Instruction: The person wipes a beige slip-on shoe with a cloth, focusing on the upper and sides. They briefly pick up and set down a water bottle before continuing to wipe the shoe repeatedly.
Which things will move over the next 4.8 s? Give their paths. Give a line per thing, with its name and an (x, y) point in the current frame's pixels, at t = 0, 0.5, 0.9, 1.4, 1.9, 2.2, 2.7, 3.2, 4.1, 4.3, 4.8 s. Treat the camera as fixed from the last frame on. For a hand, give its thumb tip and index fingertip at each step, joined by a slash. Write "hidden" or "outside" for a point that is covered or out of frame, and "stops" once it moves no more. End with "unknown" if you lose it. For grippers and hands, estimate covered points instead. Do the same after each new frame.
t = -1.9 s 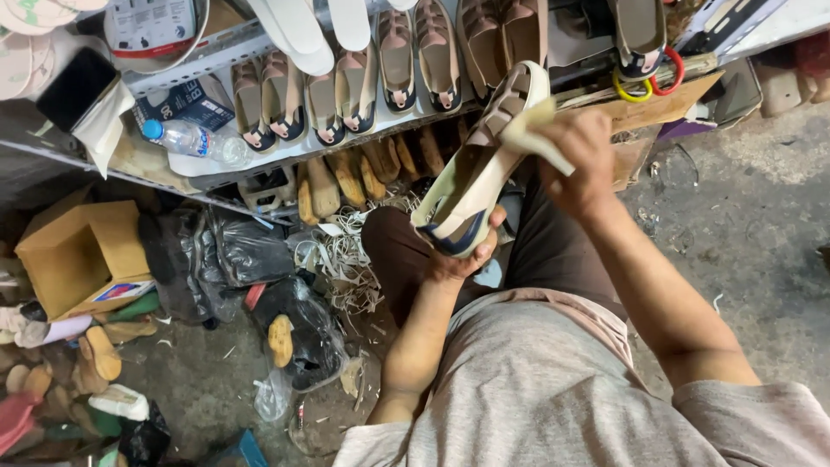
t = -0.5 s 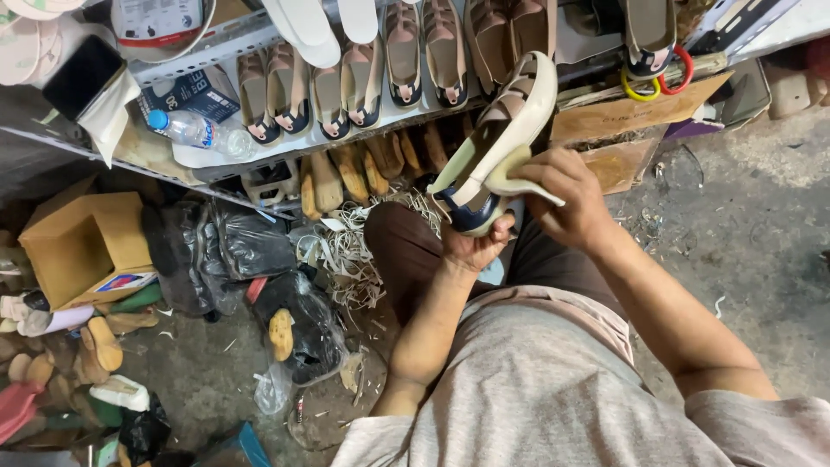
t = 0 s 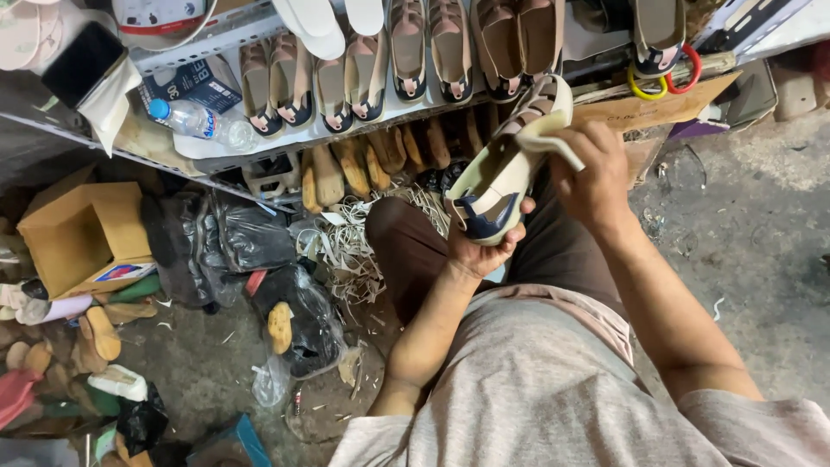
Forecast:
beige slip-on shoe with pink straps: (508, 158) (506, 149) (508, 149) (496, 149) (515, 140) (506, 140) (497, 132) (490, 139) (490, 144) (471, 136) (452, 134)
pale yellow wiping cloth: (547, 137) (517, 182) (506, 192) (521, 160) (521, 152) (514, 171) (506, 205) (526, 160) (517, 181) (503, 208) (511, 192)
left hand: (444, 197)/(512, 194) (451, 190)/(504, 190) (453, 194)/(504, 189) (455, 198)/(502, 186) (461, 175)/(513, 182) (470, 173)/(505, 175) (475, 171)/(502, 167) (463, 175)/(496, 169) (463, 160)/(498, 159) (439, 160)/(480, 150) (446, 160)/(446, 157)
right hand: (555, 150)/(548, 137) (521, 196)/(514, 182) (515, 203)/(501, 189) (529, 174)/(519, 162) (530, 171)/(521, 152) (517, 189)/(511, 168) (513, 216)/(507, 200) (535, 177)/(527, 162) (522, 197)/(514, 176) (511, 217)/(508, 202) (518, 205)/(515, 184)

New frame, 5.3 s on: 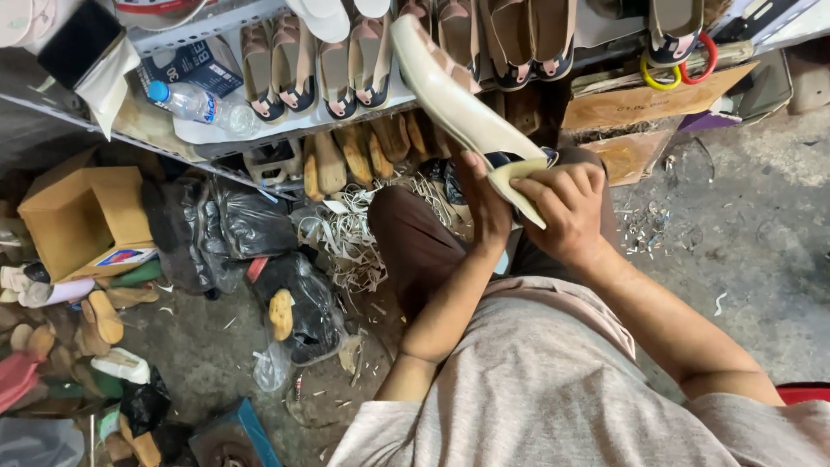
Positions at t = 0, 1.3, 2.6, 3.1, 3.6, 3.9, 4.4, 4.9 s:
beige slip-on shoe with pink straps: (464, 110) (541, 160) (533, 158) (525, 177) (501, 165) (511, 170) (520, 178) (515, 177)
pale yellow wiping cloth: (516, 185) (570, 67) (507, 202) (607, 65) (606, 80) (622, 77) (550, 100) (532, 117)
left hand: (466, 138)/(441, 118) (507, 199)/(512, 162) (487, 193)/(516, 187) (473, 201)/(507, 196) (451, 191)/(488, 189) (457, 199)/(487, 195) (470, 206)/(501, 212) (476, 230)/(466, 199)
right hand: (515, 197)/(513, 182) (578, 76)/(580, 65) (528, 204)/(511, 200) (610, 72)/(612, 59) (621, 95)/(608, 83) (619, 78)/(619, 64) (520, 153)/(547, 88) (519, 179)/(530, 107)

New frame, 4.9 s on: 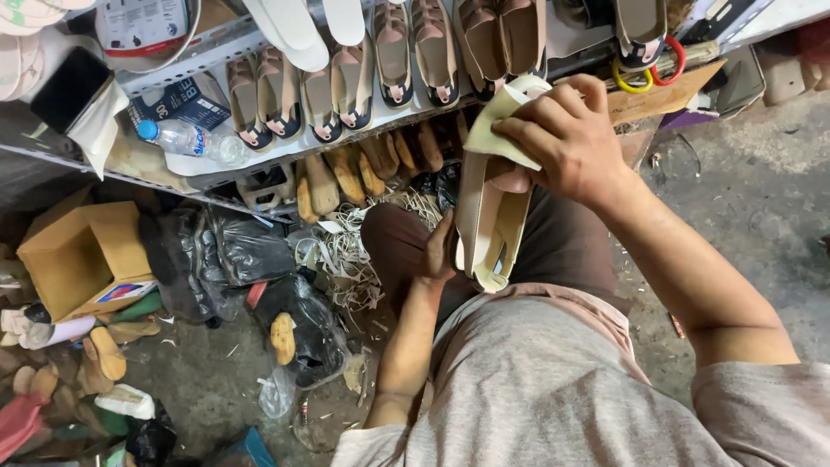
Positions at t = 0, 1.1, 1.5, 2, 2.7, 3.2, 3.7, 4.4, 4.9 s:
beige slip-on shoe with pink straps: (497, 185) (482, 178) (474, 178) (471, 169) (468, 168) (467, 161) (475, 155) (502, 189) (500, 194)
pale yellow wiping cloth: (499, 128) (538, 104) (515, 134) (528, 195) (527, 176) (506, 175) (489, 211) (514, 177) (557, 142)
left hand: (463, 240)/(450, 210) (436, 224)/(443, 205) (433, 220)/(442, 201) (417, 243)/(429, 226) (397, 245)/(414, 231) (415, 216)/(436, 205) (425, 202)/(447, 193) (453, 214)/(477, 202) (451, 220)/(476, 199)
right hand: (492, 188)/(497, 119) (535, 129)/(542, 86) (509, 134)/(511, 129) (523, 193)/(533, 182) (541, 185)/(519, 163) (521, 198)/(506, 168) (501, 235)/(481, 207) (519, 193)/(518, 175) (563, 153)/(558, 142)

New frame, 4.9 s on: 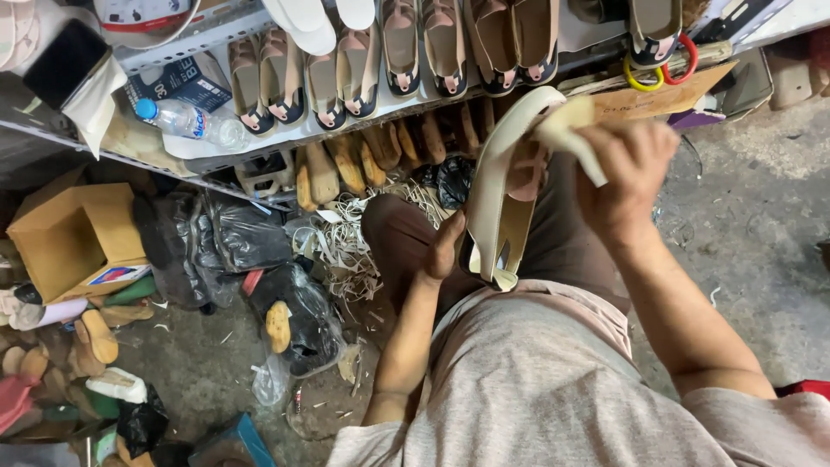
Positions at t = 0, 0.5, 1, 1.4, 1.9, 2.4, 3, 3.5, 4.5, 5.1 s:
beige slip-on shoe with pink straps: (507, 185) (504, 184) (482, 182) (468, 164) (500, 143) (503, 139) (493, 133) (494, 121) (498, 135) (480, 130)
pale yellow wiping cloth: (571, 134) (554, 128) (587, 110) (525, 153) (583, 96) (566, 74) (547, 132) (513, 169) (484, 227) (529, 127)
left hand: (456, 211)/(482, 191) (454, 213)/(479, 196) (424, 211)/(437, 215) (434, 199)/(449, 196) (448, 187)/(471, 170) (458, 188)/(473, 167) (455, 172)/(483, 172) (458, 173)/(486, 172) (457, 174)/(508, 174) (411, 185)/(455, 178)
right hand: (576, 145)/(571, 134) (558, 149)/(557, 129) (595, 114)/(583, 101) (533, 152)/(518, 144) (592, 103)/(587, 92) (564, 80)/(555, 66) (544, 136)/(535, 142) (519, 182)/(507, 170) (482, 221)/(481, 214) (535, 133)/(529, 122)

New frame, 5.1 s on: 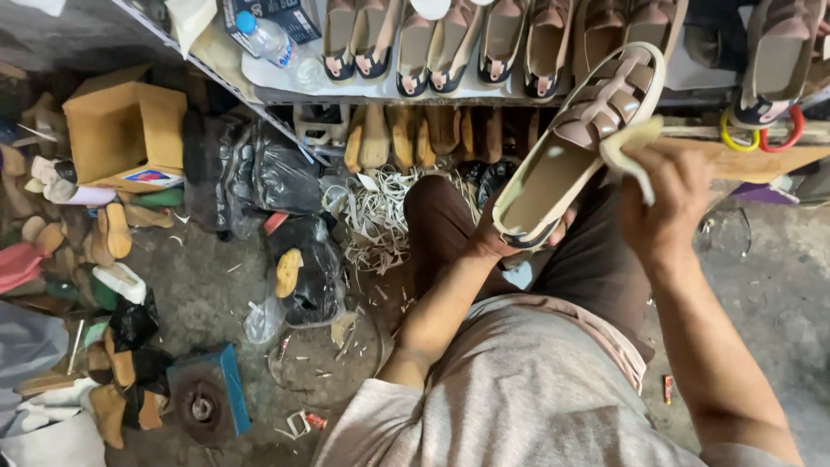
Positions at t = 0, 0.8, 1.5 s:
beige slip-on shoe with pink straps: (576, 143) (573, 134) (579, 181)
pale yellow wiping cloth: (629, 153) (638, 178) (625, 256)
left hand: (487, 177)/(533, 182) (511, 184)/(564, 190) (492, 183)/(547, 203)
right hand: (632, 161)/(632, 148) (653, 193)/(641, 173) (651, 267)/(628, 244)

